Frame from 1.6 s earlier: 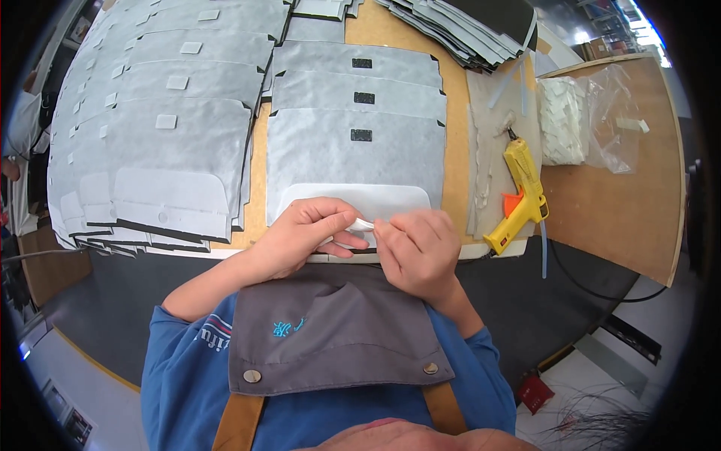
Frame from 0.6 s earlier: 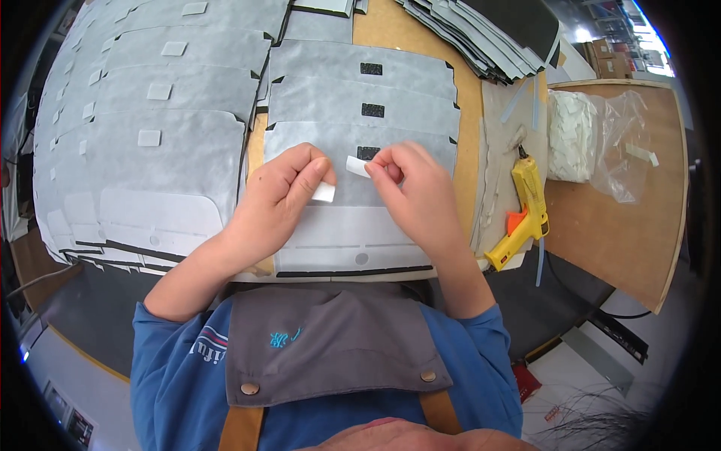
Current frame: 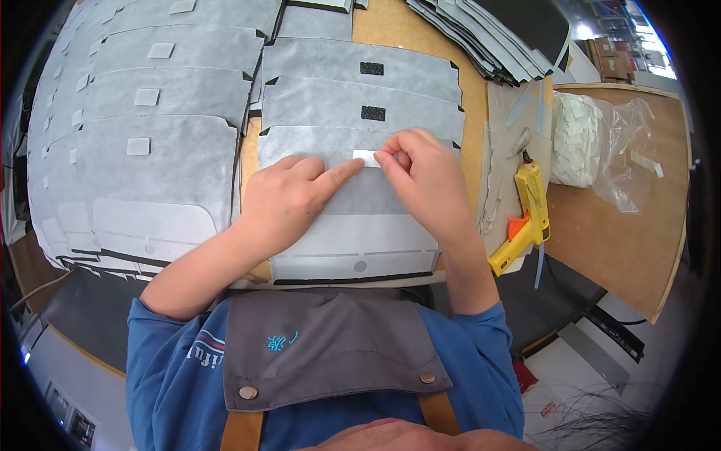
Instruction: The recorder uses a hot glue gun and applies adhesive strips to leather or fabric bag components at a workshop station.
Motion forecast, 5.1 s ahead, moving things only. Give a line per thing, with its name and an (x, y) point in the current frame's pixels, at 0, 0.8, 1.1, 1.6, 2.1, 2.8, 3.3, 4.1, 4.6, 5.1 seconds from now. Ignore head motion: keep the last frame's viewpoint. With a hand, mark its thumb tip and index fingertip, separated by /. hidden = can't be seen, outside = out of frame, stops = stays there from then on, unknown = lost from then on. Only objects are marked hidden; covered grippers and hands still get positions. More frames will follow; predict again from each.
yellow hot glue gun: (534, 215) (534, 215) (534, 215) (534, 215) (533, 214) (564, 240) (662, 286) (591, 204) (477, 180) (470, 179)
left hand: (323, 185)/(354, 162) (331, 182)/(359, 161) (328, 181)/(358, 155) (324, 176)/(359, 158) (311, 156)/(335, 140) (311, 198)/(333, 206) (380, 322)/(368, 299) (248, 252)/(245, 235) (305, 189)/(319, 159) (303, 192)/(321, 158)
right hand: (384, 157)/(392, 159) (376, 196)/(378, 162) (376, 193)/(379, 159) (380, 188)/(376, 160) (504, 237)/(524, 244) (529, 267)/(531, 244) (636, 320)/(660, 260) (545, 259)/(552, 183) (467, 232)/(464, 180) (459, 230)/(458, 179)

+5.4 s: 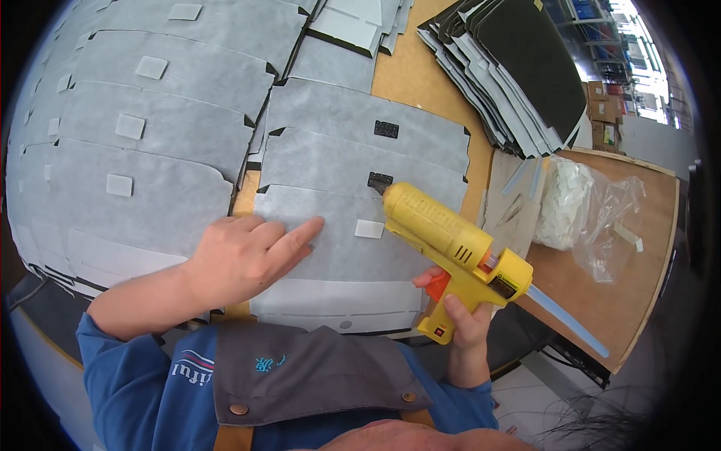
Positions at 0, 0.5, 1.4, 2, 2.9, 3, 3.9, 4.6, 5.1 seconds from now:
right hand: (443, 302)/(449, 253) (443, 297)/(448, 249) (450, 297)/(450, 255) (445, 300)/(443, 256) (450, 302)/(449, 260) (447, 299)/(448, 256) (456, 293)/(449, 259) (448, 291)/(444, 251) (450, 303)/(453, 261)

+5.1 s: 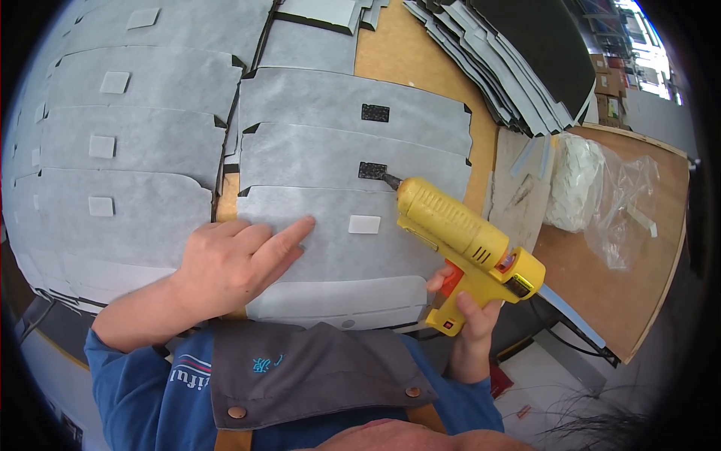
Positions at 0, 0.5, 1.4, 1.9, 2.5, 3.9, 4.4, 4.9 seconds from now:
yellow hot glue gun: (473, 251) (471, 252) (535, 264) (522, 243) (521, 259) stops
small white rectangular patch: hidden hidden hidden (304, 327) (367, 357) (368, 167) (371, 169) (372, 175)
left hand: (285, 252)/(308, 219) (285, 252)/(307, 221) (281, 234)/(297, 198) (299, 317)/(332, 264) (342, 345)/(389, 297) (332, 176)/(350, 156) (334, 188)/(359, 171) (333, 190)/(357, 172)
right hand: (456, 297)/(458, 252) (460, 295)/(453, 255) (529, 288)/(522, 268) (527, 265)/(508, 255) (375, 335)/(383, 333) (376, 161)/(388, 164) (380, 160)/(392, 165) (382, 210)/(382, 178)

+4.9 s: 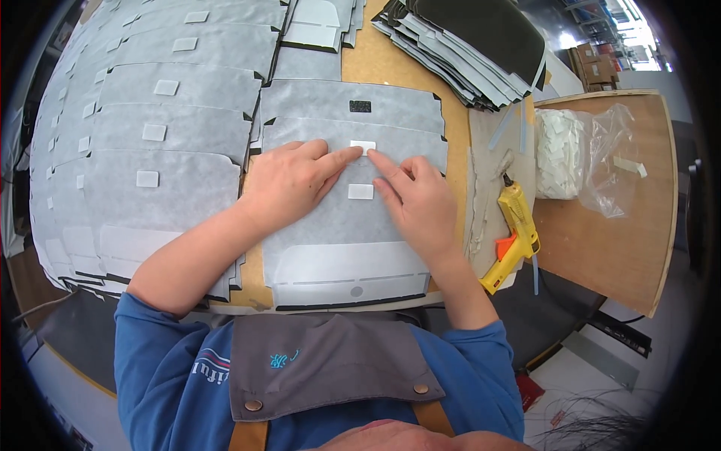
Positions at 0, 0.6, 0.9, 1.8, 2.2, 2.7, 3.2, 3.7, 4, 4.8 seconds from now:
yellow hot glue gun: (520, 230) (520, 230) (520, 230) (515, 222) (566, 250) (659, 281) (645, 203) (458, 150) (453, 150) (452, 149)
left hand: (336, 169)/(353, 153) (336, 166)/(353, 145) (333, 169)/(348, 156) (329, 158)/(344, 137) (415, 272)/(412, 251) (324, 332)/(304, 315) (285, 336)/(280, 323) (287, 210)/(299, 181) stops
right hand: (378, 185)/(374, 155) (377, 175)/(375, 143) (373, 181)/(372, 151) (494, 244)/(498, 241) (529, 276)/(535, 257) (637, 295)/(655, 257) (616, 238)/(619, 177) (454, 194)/(442, 155) (444, 193)/(439, 155) (447, 195)/(441, 161)

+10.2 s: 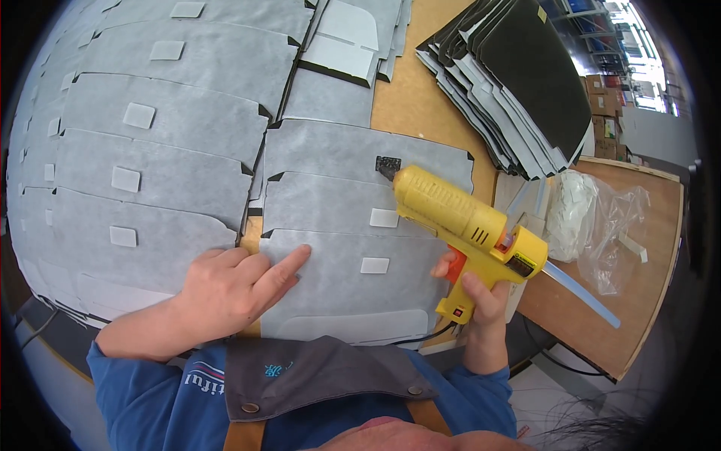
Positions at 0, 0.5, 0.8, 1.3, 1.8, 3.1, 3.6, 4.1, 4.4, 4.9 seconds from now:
yellow hot glue gun: (483, 231) (483, 234) (483, 234) (485, 225) (487, 225) (534, 308) (518, 298) (536, 377) stops
small white rectangular patch: hidden hidden hidden hidden hidden hidden (293, 307) (398, 371) (397, 356) (390, 343)
left hand: (282, 276)/(305, 248) (281, 277)/(304, 249) (281, 278)/(305, 250) (281, 278)/(304, 250) (281, 277)/(305, 249) (261, 265)/(289, 230) (293, 309)/(298, 288) (389, 371)/(399, 372) (393, 361)/(389, 353) (382, 354)/(372, 344)

